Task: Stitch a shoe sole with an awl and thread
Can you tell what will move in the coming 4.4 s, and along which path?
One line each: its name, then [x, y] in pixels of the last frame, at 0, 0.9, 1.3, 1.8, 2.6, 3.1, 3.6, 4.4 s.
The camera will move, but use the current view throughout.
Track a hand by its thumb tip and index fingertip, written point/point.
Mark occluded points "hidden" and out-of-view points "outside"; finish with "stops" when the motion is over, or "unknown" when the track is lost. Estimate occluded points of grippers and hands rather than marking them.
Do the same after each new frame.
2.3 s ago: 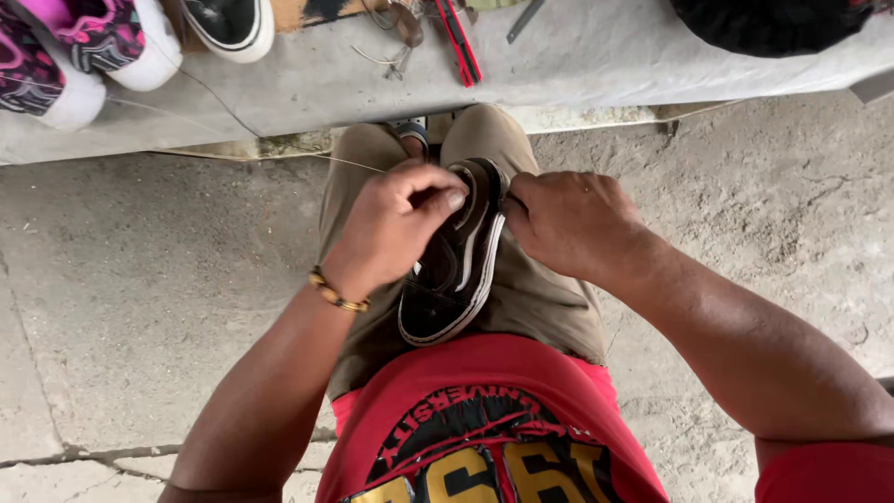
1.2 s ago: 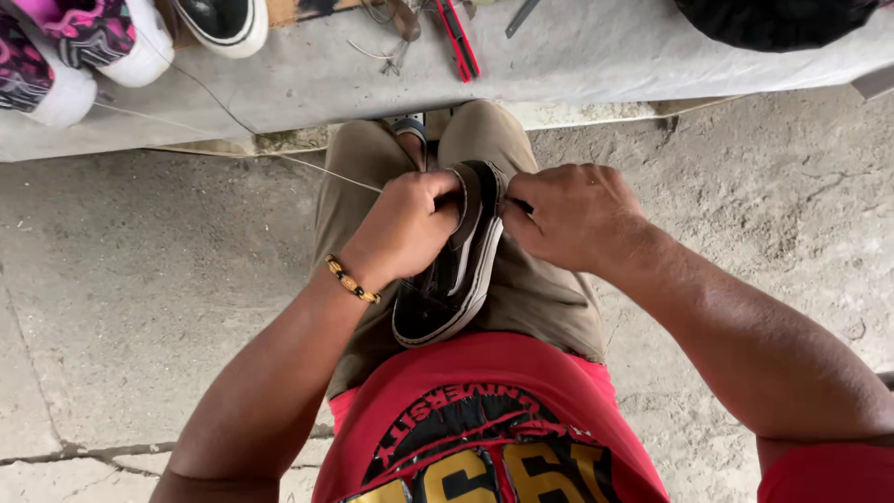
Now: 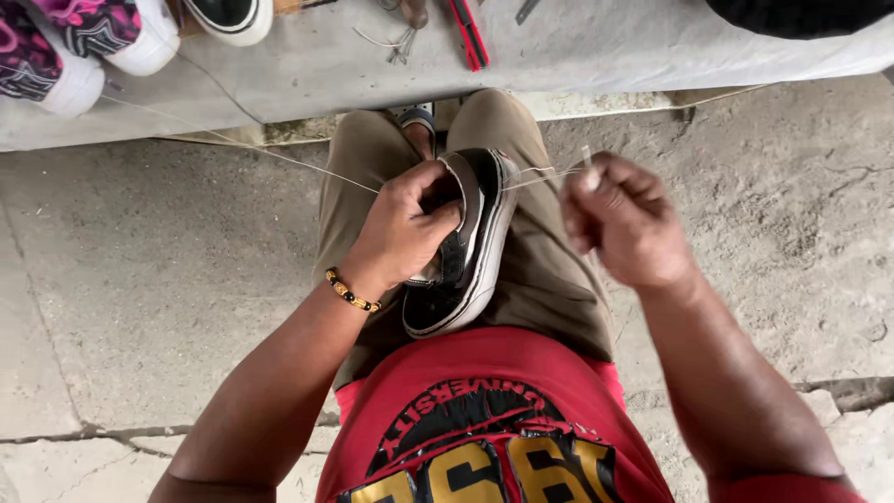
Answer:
dark-handled stitching awl: [584, 210] [554, 187] [560, 193] [556, 187] [623, 181] [554, 220] [529, 191] [573, 205]
long white thread: [352, 183] [389, 176] [348, 178] [336, 185] [337, 182] [336, 184] [426, 191] [363, 191]
left hand: [462, 204]/[474, 186] [413, 184]/[412, 145] [436, 198]/[436, 154] [430, 188]/[442, 152] [425, 204]/[438, 160] [435, 198]/[439, 151] [421, 197]/[411, 192] [481, 216]/[457, 201]
right hand: [589, 172]/[580, 194] [537, 185]/[534, 167] [542, 193]/[534, 173] [542, 188]/[536, 166] [597, 166]/[662, 68] [548, 186]/[516, 171] [481, 196]/[528, 200] [550, 204]/[539, 178]

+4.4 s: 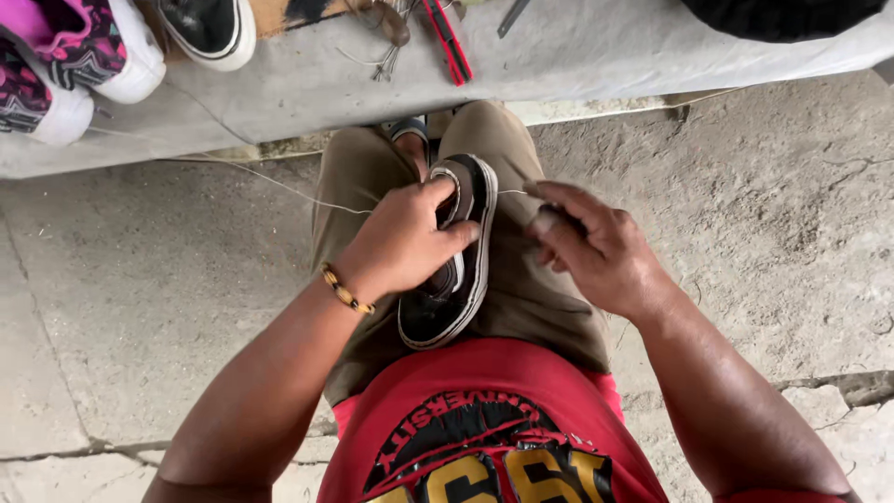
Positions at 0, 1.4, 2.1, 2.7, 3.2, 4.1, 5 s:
dark-handled stitching awl: [562, 219] [498, 206] [504, 207] [509, 207] [508, 215] [525, 217] [542, 210]
long white thread: [352, 210] [345, 199] [336, 196] [399, 186] [345, 197] [346, 198] [396, 193]
left hand: [471, 230]/[448, 216] [462, 224]/[446, 226] [460, 219]/[442, 223] [361, 186]/[369, 182] [452, 220]/[462, 210] [448, 215]/[457, 193] [397, 210]/[399, 175]
right hand: [538, 219]/[527, 192] [499, 210]/[498, 218] [491, 219]/[509, 216] [503, 215]/[524, 210] [496, 220]/[516, 212] [483, 233]/[515, 198] [527, 213]/[518, 193]

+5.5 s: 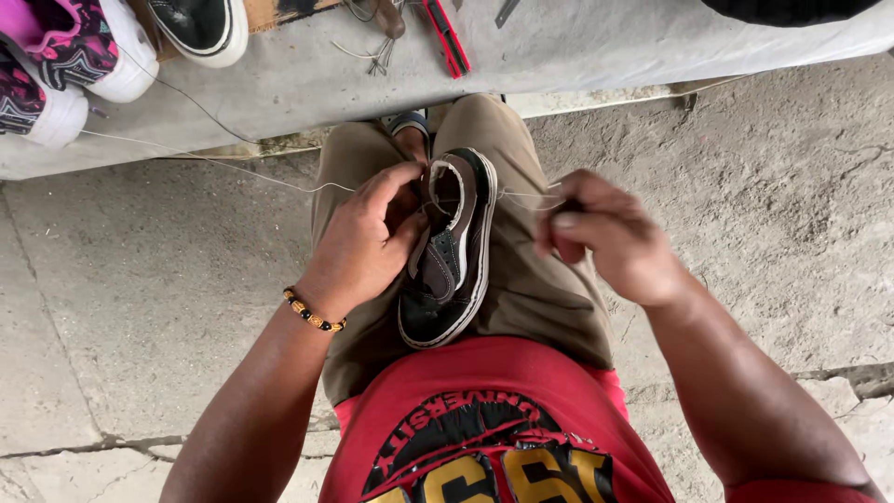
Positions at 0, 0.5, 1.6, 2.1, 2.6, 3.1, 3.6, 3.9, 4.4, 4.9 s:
dark-handled stitching awl: [562, 212] [532, 206] [562, 188] [535, 230] [522, 223] [503, 211] [493, 204] [505, 205] [497, 205] [512, 219]
long white thread: [335, 186] [393, 226] [316, 194] [342, 198] [337, 200] [341, 201] [341, 197] [308, 194] [309, 176] [345, 182]
left hand: [422, 217]/[426, 167] [376, 232]/[355, 257] [453, 218]/[435, 185] [463, 220]/[455, 205] [453, 221]/[453, 225] [453, 217]/[458, 215] [460, 216]/[454, 216] [438, 195]/[405, 179] [432, 203]/[446, 198] [441, 217]/[463, 215]
right hand: [561, 223]/[539, 208] [508, 202]/[518, 204] [524, 180]/[529, 168] [515, 223]/[502, 197] [510, 223]/[492, 196] [499, 211]/[502, 205] [486, 211]/[506, 206] [493, 204]/[512, 203] [491, 209]/[508, 210] [475, 231]/[524, 213]

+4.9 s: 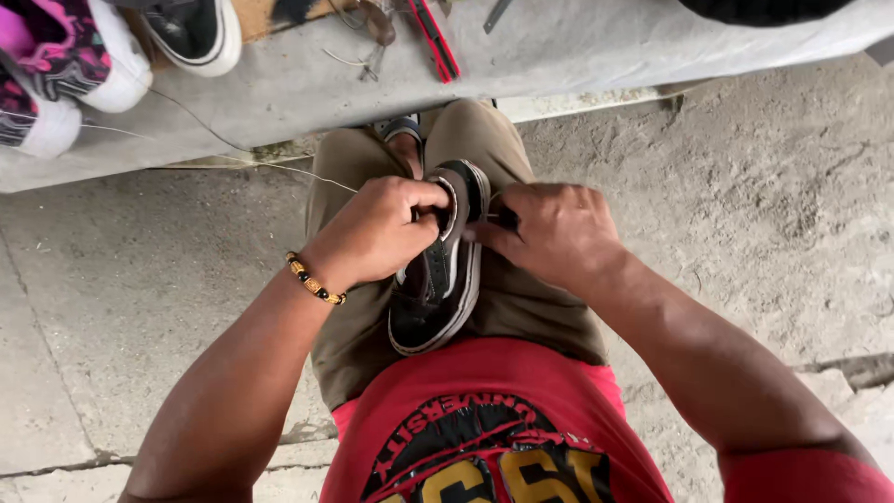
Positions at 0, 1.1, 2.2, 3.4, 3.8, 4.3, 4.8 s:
dark-handled stitching awl: [504, 218] [515, 220] [526, 205] [507, 204] [497, 207] [564, 184] [513, 224]
long white thread: [338, 184] [334, 199] [379, 191] [323, 201] [399, 202] [331, 200] [334, 195]
left hand: [434, 218]/[456, 215] [439, 202]/[447, 192] [399, 206]/[401, 160] [423, 218]/[415, 164] [382, 202]/[346, 226] [462, 229]/[439, 194] [456, 227]/[431, 230]
right hand: [468, 231]/[516, 212] [470, 239]/[506, 200] [514, 205]/[505, 188] [467, 210]/[501, 185] [455, 210]/[501, 211] [553, 178]/[551, 162] [498, 226]/[481, 199]

